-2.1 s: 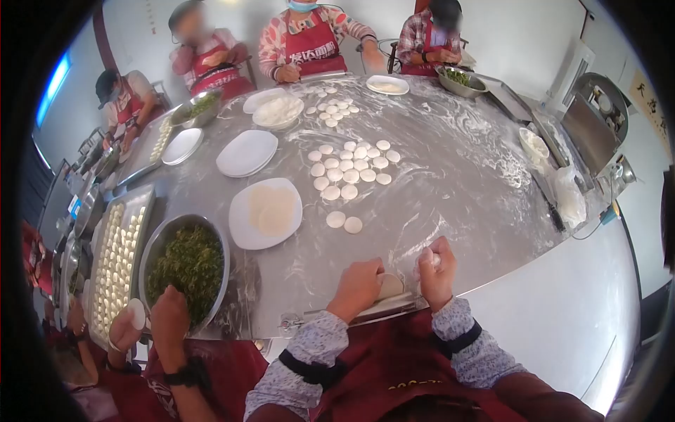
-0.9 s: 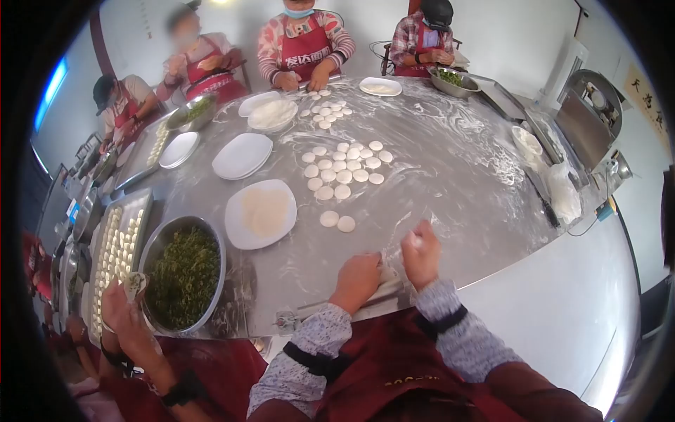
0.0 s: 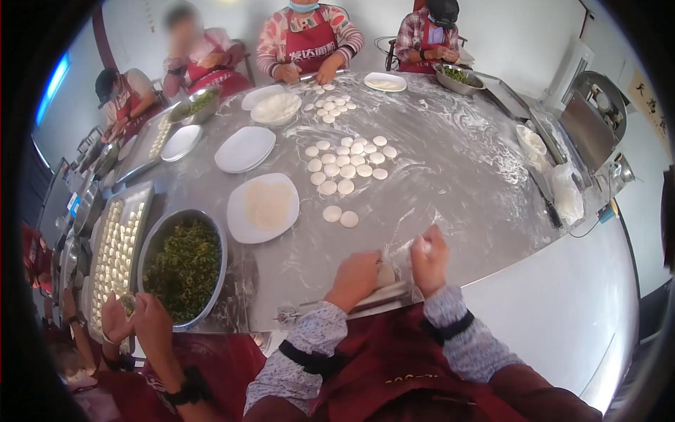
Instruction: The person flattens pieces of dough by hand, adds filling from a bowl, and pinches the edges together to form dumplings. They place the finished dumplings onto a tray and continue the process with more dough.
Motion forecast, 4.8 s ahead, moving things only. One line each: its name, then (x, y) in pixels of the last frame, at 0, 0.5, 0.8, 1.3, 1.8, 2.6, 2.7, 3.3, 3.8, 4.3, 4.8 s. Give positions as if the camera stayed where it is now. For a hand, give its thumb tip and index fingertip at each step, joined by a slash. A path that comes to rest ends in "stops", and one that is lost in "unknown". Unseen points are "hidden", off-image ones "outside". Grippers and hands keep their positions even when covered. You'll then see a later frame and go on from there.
metal lever rolling pin: (371, 299) (370, 302) (371, 292) (373, 299) (362, 303) (368, 301) (367, 302) (369, 303) (369, 302) (371, 294) (362, 286)
round dough piece: (383, 275) (381, 280) (388, 272) (390, 276) (383, 284) (265, 198) stops
round dough piece: (349, 218) (349, 218) (349, 218) (349, 218) (349, 218) (371, 271) (371, 278) (383, 282) (384, 283) (386, 274) hidden
left hand: (378, 263)/(378, 260) (375, 263)/(375, 260) (388, 262)/(387, 258) (384, 267)/(384, 266) (380, 275)/(379, 272) (371, 271)/(372, 262) (369, 274)/(370, 266) (381, 269)/(378, 267) (380, 272)/(376, 272) (384, 270)/(380, 268) (386, 262)/(384, 260)
right hand: (414, 236)/(419, 237) (420, 249)/(423, 249) (410, 225)/(414, 228) (414, 237)/(418, 238) (422, 249)/(424, 254) (419, 246)/(422, 250) (418, 246)/(422, 250) (418, 239)/(419, 245) (419, 245)/(423, 251) (411, 229)/(415, 230) (402, 215)/(406, 216)

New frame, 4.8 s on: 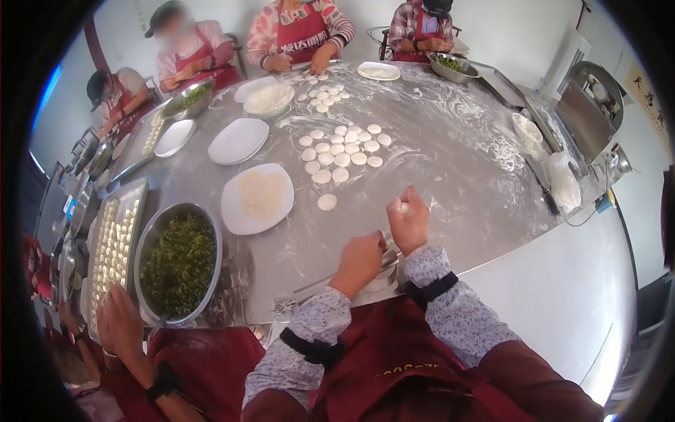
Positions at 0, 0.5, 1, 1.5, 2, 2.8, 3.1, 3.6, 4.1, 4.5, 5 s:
metal lever rolling pin: (359, 274) (359, 275) (369, 281) (366, 290) (365, 290) (368, 286) (357, 278) (353, 290) (358, 291) stops
round dough piece: hidden hidden hidden (378, 268) (378, 268) (387, 261) (389, 258) (259, 188) (263, 193) stops
round dough piece: (327, 202) (327, 202) (327, 202) (327, 202) (327, 202) (327, 202) (327, 202) (327, 202) (327, 247) (370, 267) (389, 264)
left hand: (383, 249)/(381, 248) (384, 246)/(380, 244) (379, 249)/(380, 246) (374, 251)/(371, 251) (370, 253)/(371, 251) (380, 251)/(380, 248) (384, 253)/(386, 249) (283, 197)/(274, 182) (330, 247)/(329, 241) (370, 263)/(364, 255) (382, 258)/(377, 257)
right hand: (397, 201)/(402, 203) (398, 202)/(403, 204) (406, 216)/(410, 218) (416, 233)/(419, 235) (419, 231)/(421, 237) (411, 224)/(415, 227) (403, 209)/(407, 210) (413, 225)/(416, 232) stops

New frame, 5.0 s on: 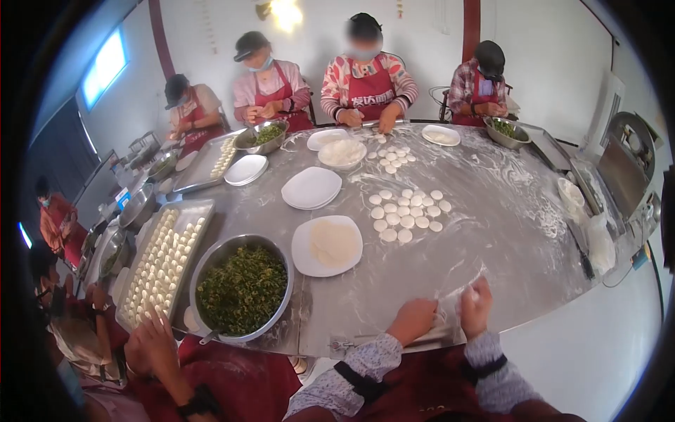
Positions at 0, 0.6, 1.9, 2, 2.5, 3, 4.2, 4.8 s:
metal lever rolling pin: (411, 340) (409, 343) (409, 333) (401, 326) (403, 327) (410, 334) (406, 329) (403, 330)
right hand: (465, 290)/(468, 293) (461, 284)/(464, 285) (460, 276)/(464, 279) (454, 266)/(458, 268) (457, 269)/(460, 272) (459, 277)/(462, 280) (458, 273)/(462, 275) (459, 272)/(463, 274)

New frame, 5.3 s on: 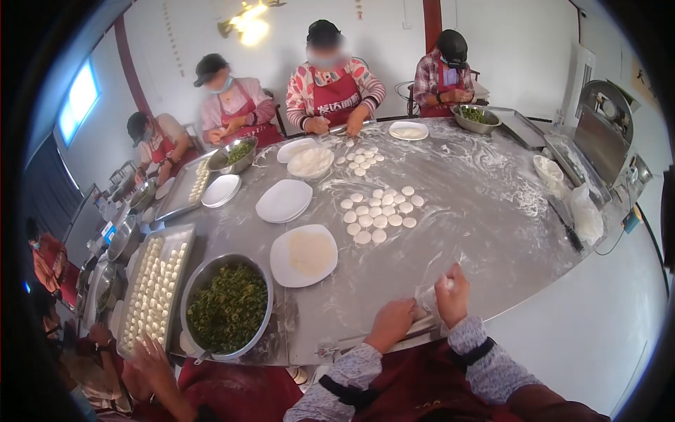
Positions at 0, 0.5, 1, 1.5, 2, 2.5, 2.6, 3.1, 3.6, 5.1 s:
metal lever rolling pin: (392, 337) (393, 335) (394, 336) (392, 333) (383, 326) (383, 328) (392, 335) (395, 338) (390, 333) (390, 325)
round dough piece: (419, 312) (314, 253) stops
round dough piece: (363, 237) (363, 237) (376, 287) (422, 308) (420, 309) (419, 309) (419, 309) (417, 317) (421, 309) hidden
left hand: (415, 311)/(412, 308) (358, 249)/(354, 230) (374, 284)/(371, 280) (423, 309)/(417, 306) (419, 301)/(414, 299) (417, 297)/(412, 295) (412, 302)/(410, 300) (413, 306)/(410, 303) (416, 309)/(415, 307) (418, 296)/(416, 294)
right hand: (440, 277)/(445, 279) (439, 280)/(444, 283) (442, 280)/(447, 284) (440, 276)/(445, 278) (431, 264)/(435, 265) (430, 260)/(433, 263) (440, 274)/(444, 275) (443, 278)/(447, 279) (438, 276)/(443, 276) (427, 259)/(433, 260)

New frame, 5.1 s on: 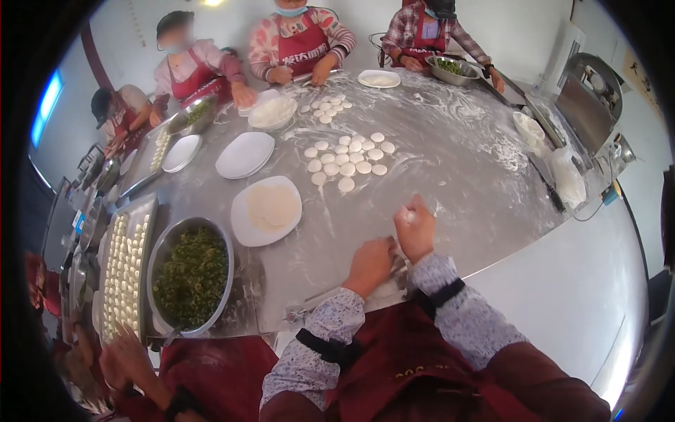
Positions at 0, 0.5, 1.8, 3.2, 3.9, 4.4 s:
metal lever rolling pin: (363, 283) (366, 289) (358, 288) (366, 300) (362, 291) (360, 282)
round dough piece: hidden (396, 261) hidden (273, 207) stops
round dough piece: (346, 185) (346, 185) (346, 185) (372, 269) (399, 260) (397, 260)
left hand: (392, 250)/(390, 247) (389, 252)/(389, 249) (390, 259)/(389, 257) (373, 262)/(369, 256) (395, 259)/(389, 256) (390, 253)/(385, 252)
right hand: (401, 209)/(407, 210) (408, 218)/(413, 218) (411, 217)/(415, 220) (421, 241)/(424, 243) (407, 216)/(412, 218) (405, 212)/(410, 214)

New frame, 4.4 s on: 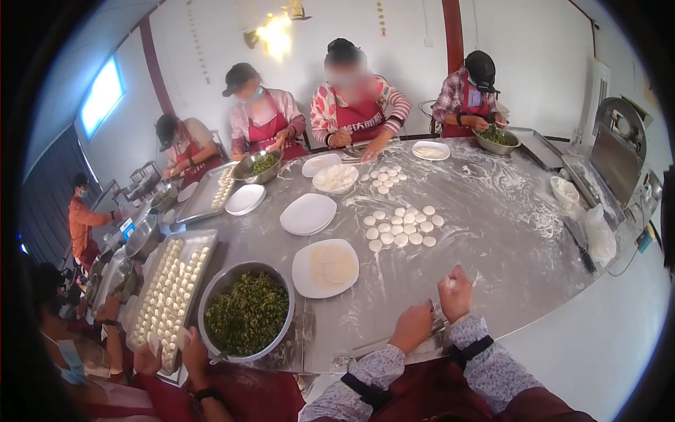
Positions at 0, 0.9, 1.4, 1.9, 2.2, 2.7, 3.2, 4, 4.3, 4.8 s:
metal lever rolling pin: (403, 338) (402, 344) (408, 349) (411, 350) (409, 342) (410, 344) (414, 346) (408, 337) (415, 350) (413, 347)
round dough piece: (437, 322) (434, 322) (434, 329) (428, 332) (435, 323) (434, 326) (429, 328) stops
left hand: (431, 315)/(427, 314) (431, 313)/(426, 311) (428, 317)/(427, 314) (423, 318)/(421, 316) (431, 312)/(429, 309) (429, 315)/(427, 313) (421, 319)/(419, 316) (425, 319)/(426, 312) (418, 324)/(418, 320) (425, 325)/(423, 321)
right hand: (448, 280)/(452, 282) (451, 284)/(455, 286) (457, 297)/(461, 298) (460, 301)/(465, 301) (446, 279)/(450, 277) (451, 286)/(455, 285) (457, 294)/(461, 296) (446, 279)/(451, 280) (460, 301)/(463, 303) (456, 295)/(461, 296)

